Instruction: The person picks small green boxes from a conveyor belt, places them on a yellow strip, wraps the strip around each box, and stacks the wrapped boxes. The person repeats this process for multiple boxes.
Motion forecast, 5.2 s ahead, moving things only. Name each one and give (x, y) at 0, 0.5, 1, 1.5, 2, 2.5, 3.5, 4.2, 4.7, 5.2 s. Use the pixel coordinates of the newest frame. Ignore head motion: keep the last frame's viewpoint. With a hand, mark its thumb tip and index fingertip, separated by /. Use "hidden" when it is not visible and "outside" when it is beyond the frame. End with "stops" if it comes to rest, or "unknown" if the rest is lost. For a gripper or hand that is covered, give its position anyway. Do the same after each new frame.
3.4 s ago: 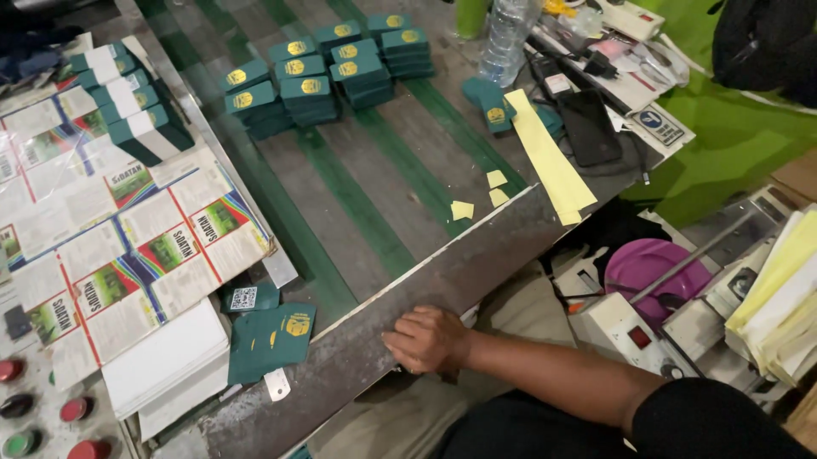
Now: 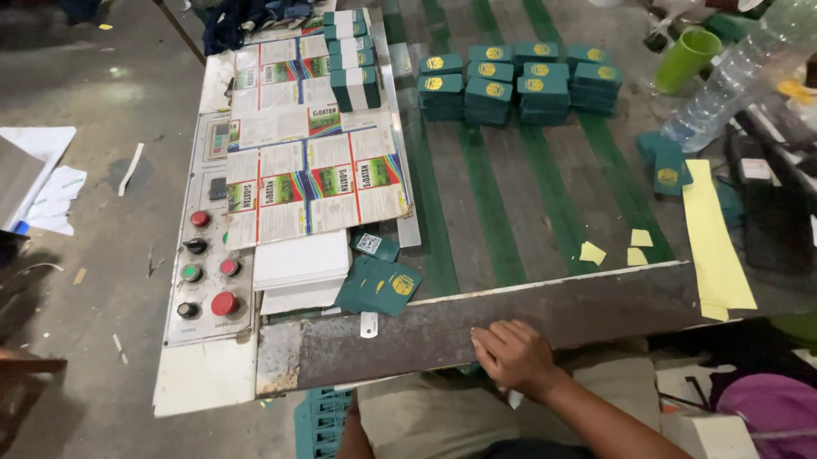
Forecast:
yellow paper strip with white reverse: (719, 235) (719, 235) (719, 235) (705, 239) (712, 229) (547, 263) (514, 237) (512, 234) (486, 250) (512, 235)
right hand: (478, 342)/(477, 333) (475, 341)/(475, 333) (515, 304)/(514, 289) (687, 265)/(726, 258) (709, 263)/(721, 265) (552, 290)/(552, 276) (534, 308)/(536, 285) (537, 301)/(545, 278) (535, 303)/(549, 283) (538, 302)/(552, 277)

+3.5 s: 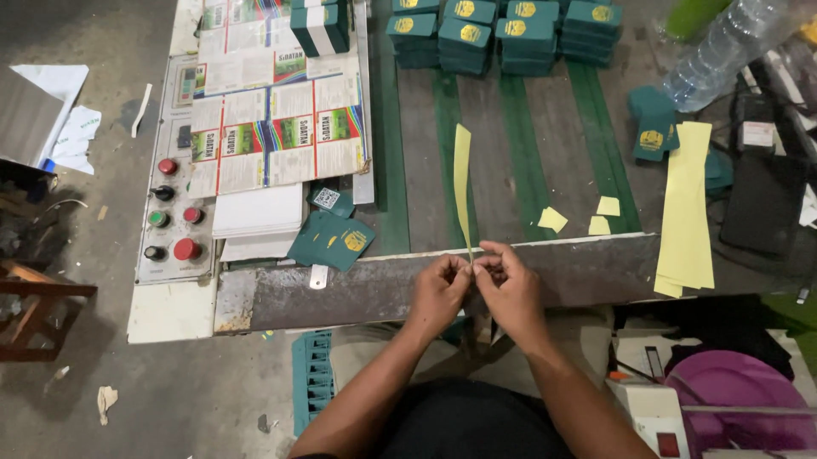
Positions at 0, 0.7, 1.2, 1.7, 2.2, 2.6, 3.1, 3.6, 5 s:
yellow paper strip with white reverse: (462, 194) (459, 190) (434, 206) (458, 191) (455, 196) (443, 194) (456, 214) (461, 218) (465, 232)
small yellow backing paper scrap: hidden hidden hidden hidden hidden hidden (514, 241) (569, 190) (571, 198)
left hand: (468, 267)/(469, 275) (468, 263)/(468, 260) (472, 270)/(473, 265) (468, 268)/(462, 264) (464, 270)/(464, 268) (463, 254)/(463, 267) (460, 258)/(457, 272) (460, 256)/(447, 265) (430, 169)/(419, 181)
right hand: (477, 267)/(482, 244) (479, 260)/(490, 237) (482, 262)/(499, 242) (480, 261)/(496, 236) (477, 260)/(476, 254) (473, 262)/(473, 253) (525, 232)/(527, 229) (582, 161)/(589, 164) (573, 17)/(588, 30)

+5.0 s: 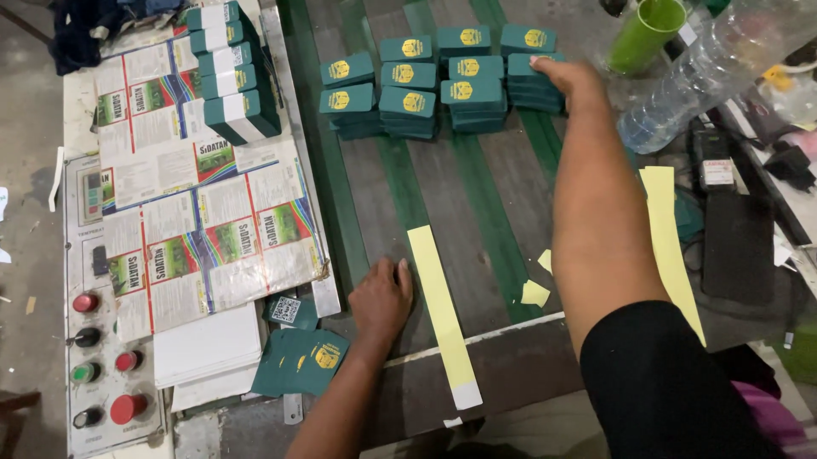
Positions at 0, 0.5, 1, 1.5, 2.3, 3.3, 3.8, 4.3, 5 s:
box-shaped stack of green cards: (535, 74) (529, 69) (526, 67) (553, 82) (457, 304) (452, 295) (448, 290) (449, 281) (451, 295)
left hand: (403, 263)/(391, 276) (404, 263)/(392, 275) (403, 261)/(392, 273) (402, 260)/(390, 269) (452, 324)/(419, 261) (451, 334)/(405, 270) (447, 320)/(405, 269) (447, 318)/(407, 271) (444, 329)/(421, 273)
right hand: (530, 63)/(546, 70) (537, 53)/(548, 74) (530, 58)/(542, 77) (562, 73)/(564, 73) (469, 313)/(475, 256) (454, 336)/(478, 246) (456, 317)/(475, 252) (460, 312)/(477, 248) (462, 319)/(468, 254)

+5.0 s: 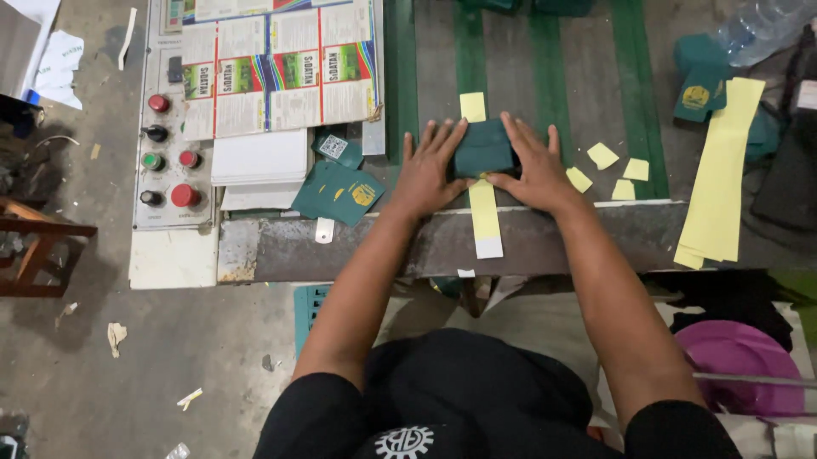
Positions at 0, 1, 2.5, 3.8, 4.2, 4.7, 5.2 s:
box-shaped stack of green cards: (484, 149) (490, 191) (481, 157) (490, 170) (489, 169) (493, 166) (490, 162)
left hand: (470, 184)/(460, 116) (461, 165)/(478, 183) (472, 188)/(441, 134) (475, 173)/(458, 180) (477, 175)/(459, 185) (478, 172)/(462, 183) (479, 173)/(454, 167)
right hand: (489, 179)/(510, 109) (526, 199)/(518, 191) (487, 187)/(513, 125) (501, 165)/(515, 178) (500, 163)/(513, 177) (502, 159)/(513, 170) (499, 161)/(515, 170)

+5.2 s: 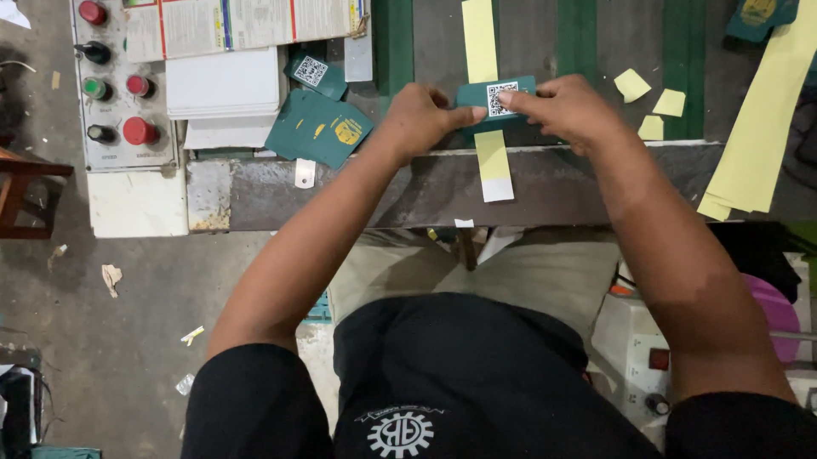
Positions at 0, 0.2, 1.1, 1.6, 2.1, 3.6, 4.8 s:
left hand: (481, 118)/(452, 109) (484, 129)/(471, 78) (473, 133)/(471, 99) (471, 134)/(470, 104) (471, 132)/(470, 100) (473, 135)/(478, 108) (477, 133)/(476, 109)
right hand: (505, 102)/(523, 113) (502, 103)/(520, 116) (512, 128)/(513, 78) (479, 31)/outside (492, 65)/(492, 54) (502, 131)/(493, 121) (506, 196)/(503, 185)

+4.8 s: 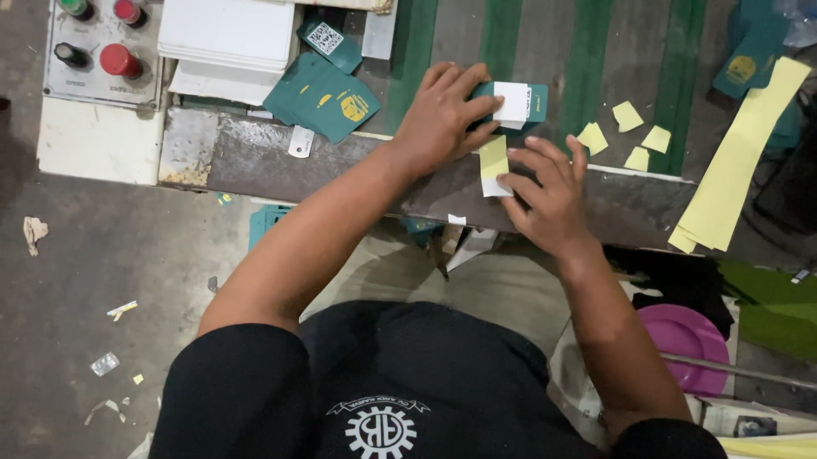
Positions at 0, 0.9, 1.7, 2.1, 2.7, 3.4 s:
yellow paper strip with white reverse: (503, 129) (505, 106) (502, 116) (496, 97) (504, 107) (516, 91)
box-shaped stack of green cards: (509, 105) (508, 105) (503, 110) (496, 96) (503, 107) (517, 90)
left hand: (491, 126)/(496, 101) (482, 125)/(495, 105) (489, 124)/(481, 73) (491, 107)/(472, 60) (493, 102)/(469, 62) (484, 124)/(515, 57)
right hand: (506, 194)/(507, 183) (508, 108)/(522, 106) (495, 96)/(523, 40) (515, 73)/(525, 47) (517, 112)/(524, 87) (517, 130)/(543, 63)

